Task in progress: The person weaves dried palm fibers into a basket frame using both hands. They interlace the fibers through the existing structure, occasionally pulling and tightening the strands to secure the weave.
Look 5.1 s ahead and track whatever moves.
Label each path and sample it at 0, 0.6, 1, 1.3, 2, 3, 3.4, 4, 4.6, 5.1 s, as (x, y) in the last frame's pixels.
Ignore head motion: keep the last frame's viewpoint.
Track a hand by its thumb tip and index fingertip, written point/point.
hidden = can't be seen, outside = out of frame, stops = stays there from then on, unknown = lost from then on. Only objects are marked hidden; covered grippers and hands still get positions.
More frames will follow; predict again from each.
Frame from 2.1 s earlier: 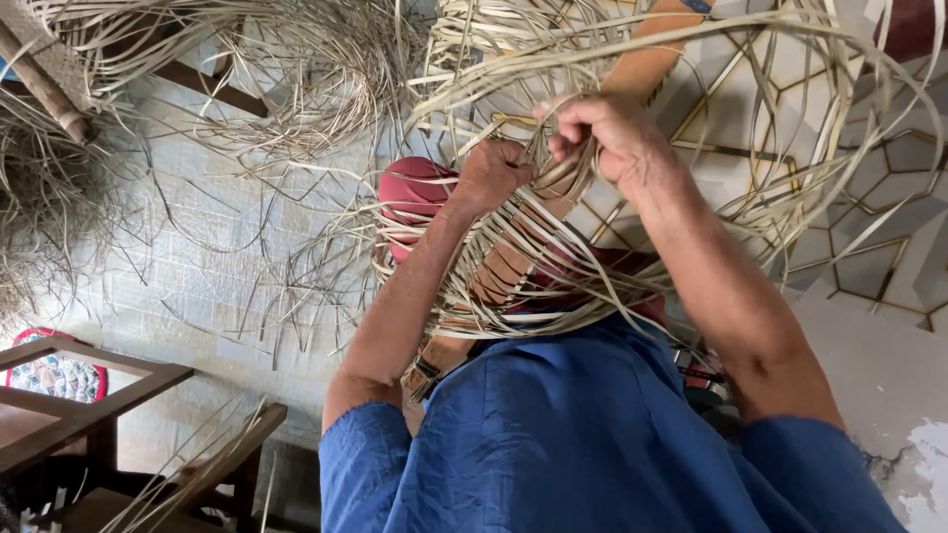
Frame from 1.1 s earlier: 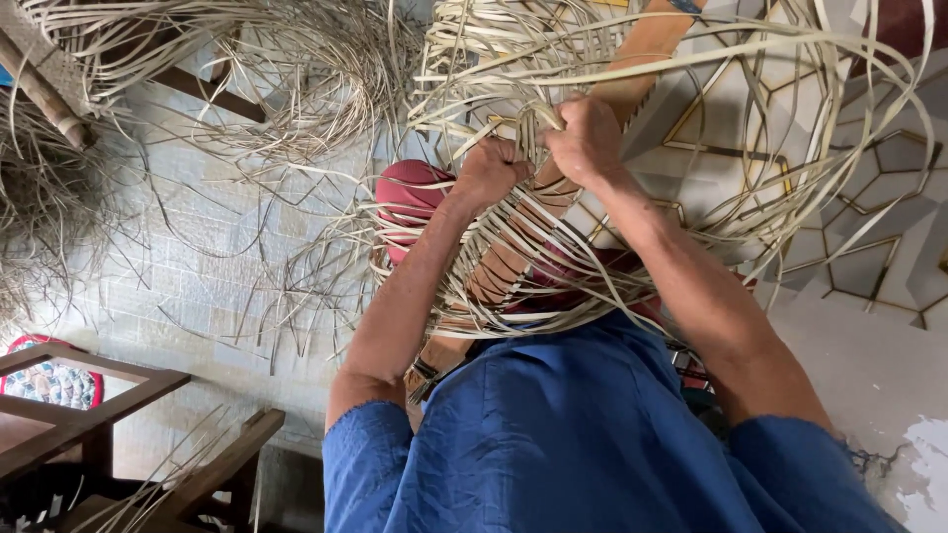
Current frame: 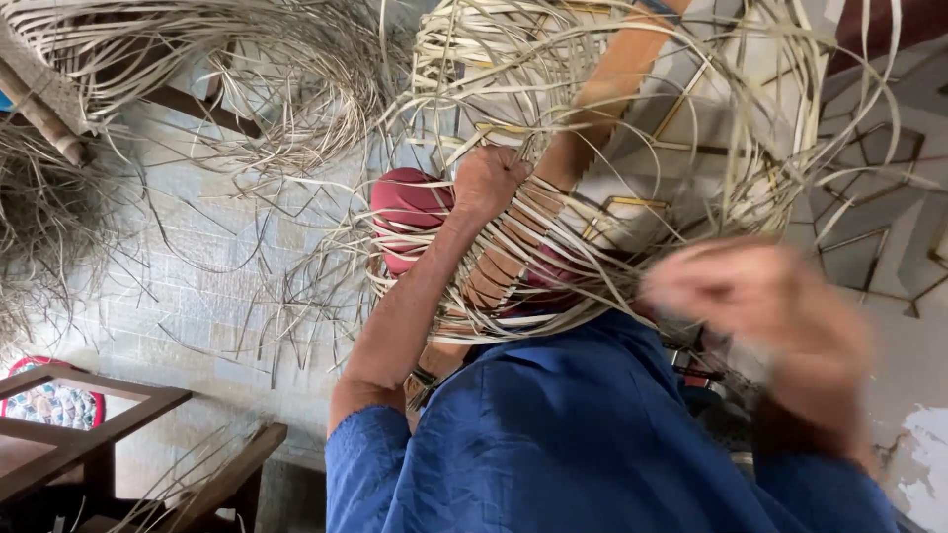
dried palm fiber weave: (524, 190) (530, 187) (519, 187) (521, 190) (520, 190) (519, 199) (509, 201) (520, 187) stops
left hand: (532, 166)/(515, 186) (494, 59)/(509, 67) (496, 142)/(482, 155) (522, 181)/(507, 189) (516, 169)/(510, 182) (246, 340)/(228, 320) unknown
right hand: (687, 282)/(663, 267) (578, 250)/(597, 270) (553, 181)/(554, 181) (530, 143)/(535, 153) (535, 170)/(538, 166) (529, 200)/(535, 205) (514, 204)/(521, 200) (500, 138)/(515, 135) (525, 124)/(541, 119) (508, 160)/(510, 156)

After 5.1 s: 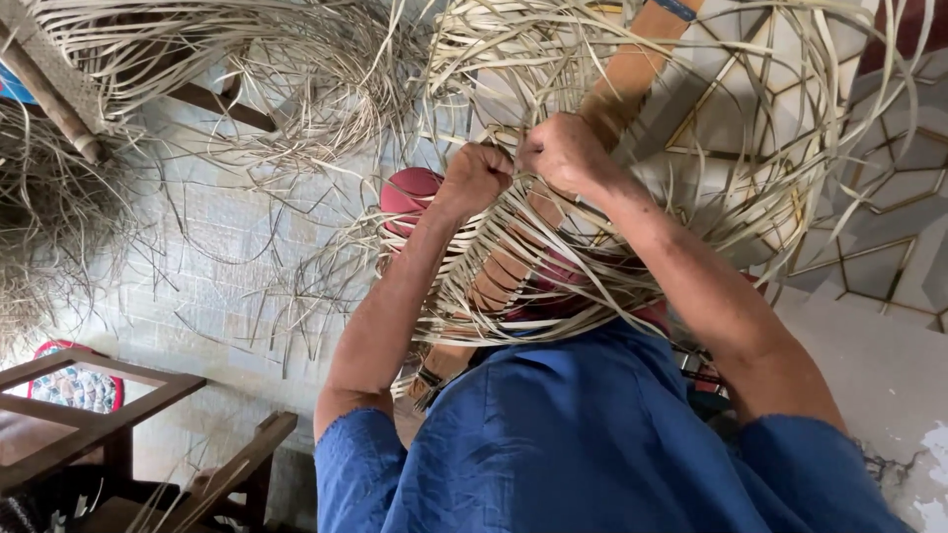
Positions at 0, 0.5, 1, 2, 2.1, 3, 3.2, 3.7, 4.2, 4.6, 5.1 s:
left hand: (514, 178)/(517, 173) (511, 181)/(515, 176) (507, 180)/(511, 186) (517, 179)/(516, 182) (515, 180)/(515, 180) (517, 174)/(513, 182) (522, 174)/(508, 186) (523, 175)/(502, 189) (525, 174)/(507, 185) stops
right hand: (514, 162)/(516, 158) (507, 152)/(519, 163) (510, 198)/(517, 204) (530, 183)/(532, 186) (535, 170)/(533, 169) (524, 157)/(538, 161) (523, 189)/(543, 197) (539, 190)/(551, 190) (544, 179)/(544, 180) (545, 131)/(526, 122) (525, 141)/(545, 143)

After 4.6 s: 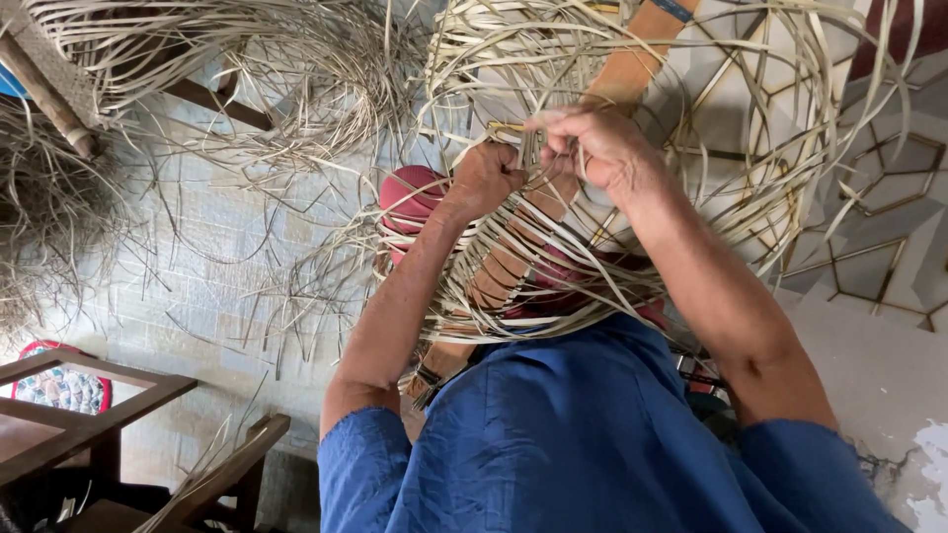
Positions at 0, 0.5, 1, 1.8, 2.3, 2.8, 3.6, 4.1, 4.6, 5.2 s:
left hand: (522, 180)/(505, 181) (524, 169)/(511, 177) (532, 164)/(513, 180) (534, 166)/(508, 176) (533, 172)/(510, 175) (534, 163)/(518, 174) (539, 164)/(531, 176) (543, 158)/(521, 177) (546, 157)/(536, 166) (493, 23)/(457, 27)
right hand: (548, 126)/(528, 117) (525, 138)/(545, 140) (532, 184)/(552, 188) (549, 176)/(550, 171) (551, 133)/(566, 150) (543, 142)/(559, 141) (621, 141)/(639, 146) (877, 204)/(841, 139) (541, 216)/(561, 178) (550, 212)/(567, 207)

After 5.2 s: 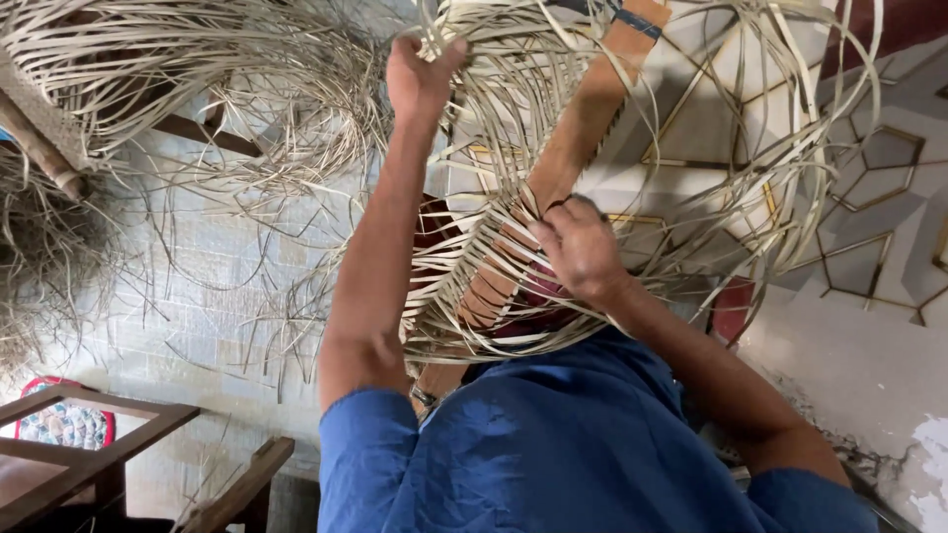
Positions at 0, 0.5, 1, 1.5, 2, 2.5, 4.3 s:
dried palm fiber weave: (518, 200) (509, 200) (510, 200) (508, 205) (504, 213) (504, 204) (495, 198)
left hand: (462, 46)/(428, 51) (507, 179)/(491, 194) (509, 181)/(495, 195) (494, 170)/(482, 181) (429, 232)/(438, 201) (334, 175)/(284, 192) (487, 186)/(494, 187)
right hand: (530, 228)/(547, 221) (516, 163)/(522, 174) (521, 172)/(523, 166) (519, 195)/(514, 183) (512, 199)/(513, 195) (542, 165)/(541, 161) outside

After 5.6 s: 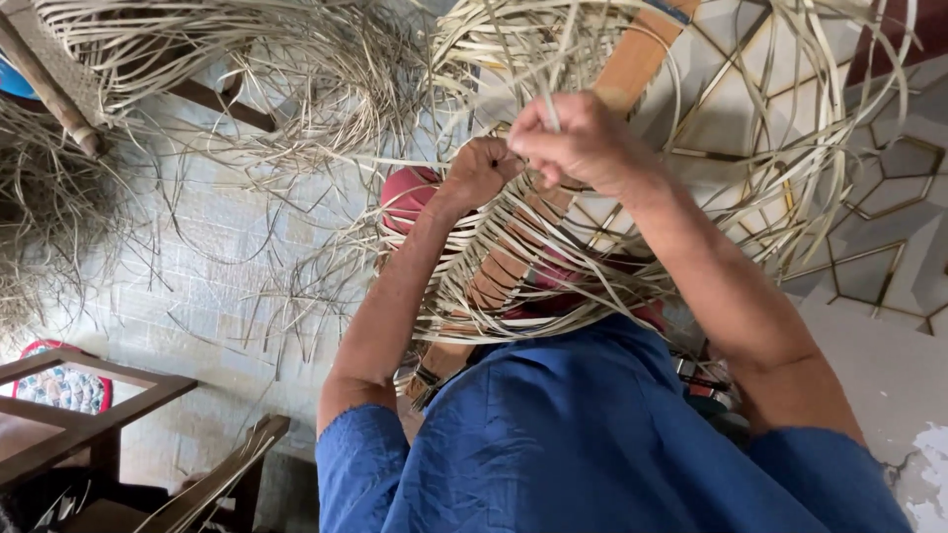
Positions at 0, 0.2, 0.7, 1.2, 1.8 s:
right hand: (520, 158)/(519, 161) (539, 196)/(548, 207) (531, 184)/(530, 183) (537, 134)/(531, 136) (534, 160)/(557, 168)

